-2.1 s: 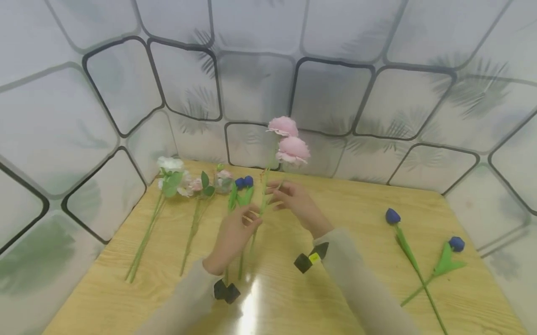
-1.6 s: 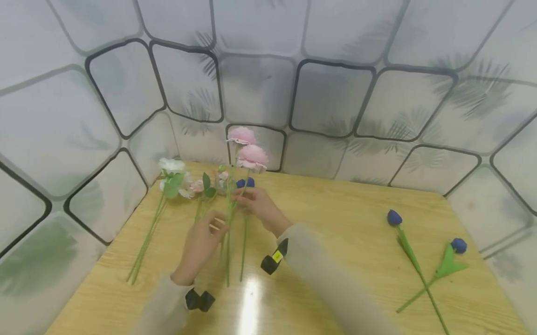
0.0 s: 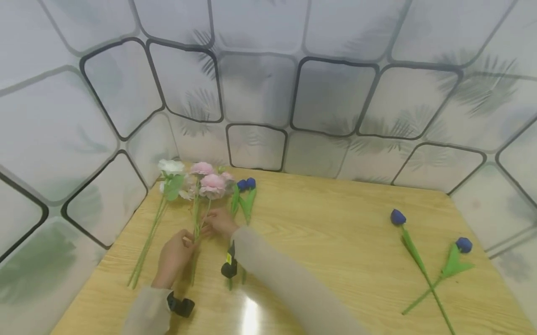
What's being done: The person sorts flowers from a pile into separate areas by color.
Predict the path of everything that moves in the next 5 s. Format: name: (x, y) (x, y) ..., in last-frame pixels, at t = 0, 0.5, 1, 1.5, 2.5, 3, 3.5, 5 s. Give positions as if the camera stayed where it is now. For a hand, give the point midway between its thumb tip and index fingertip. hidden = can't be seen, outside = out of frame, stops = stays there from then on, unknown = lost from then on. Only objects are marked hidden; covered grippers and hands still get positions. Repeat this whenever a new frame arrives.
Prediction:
blue tulip: (447, 270) (447, 270) (447, 270) (447, 270) (447, 270) (447, 270) (451, 270) (449, 253)
left hand: (195, 243) (195, 246) (193, 236) (202, 231) (329, 252) (402, 284) (419, 302) unknown
right hand: (201, 218) (202, 222) (206, 222) (219, 216) (361, 223) (432, 245) (452, 261) (436, 259)

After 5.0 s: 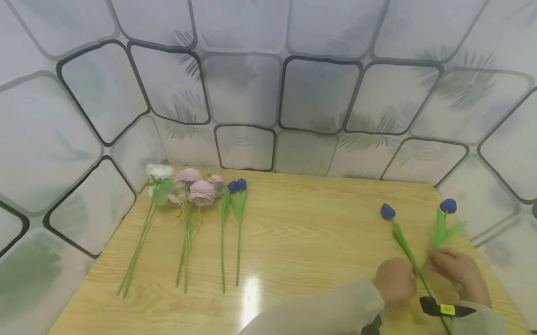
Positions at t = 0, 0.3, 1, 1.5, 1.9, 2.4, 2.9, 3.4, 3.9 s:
blue tulip: (435, 245) (423, 225) (336, 207) (280, 211) (257, 217) (248, 220) (243, 220) (244, 222) (244, 225)
right hand: (425, 252) (412, 234) (332, 215) (281, 216) (258, 223) (250, 227) (243, 231) (248, 225) (300, 213)

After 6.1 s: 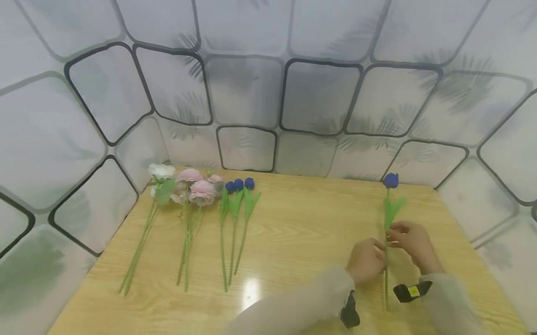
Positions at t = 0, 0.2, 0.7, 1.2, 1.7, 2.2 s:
blue tulip: (387, 233) (366, 224) (315, 211) (270, 213) (239, 220) (230, 222)
left hand: (384, 255) (364, 244) (311, 230) (268, 232) (238, 236) (225, 238)
right hand: (386, 229) (366, 220) (315, 208) (269, 210) (240, 216) (230, 221)

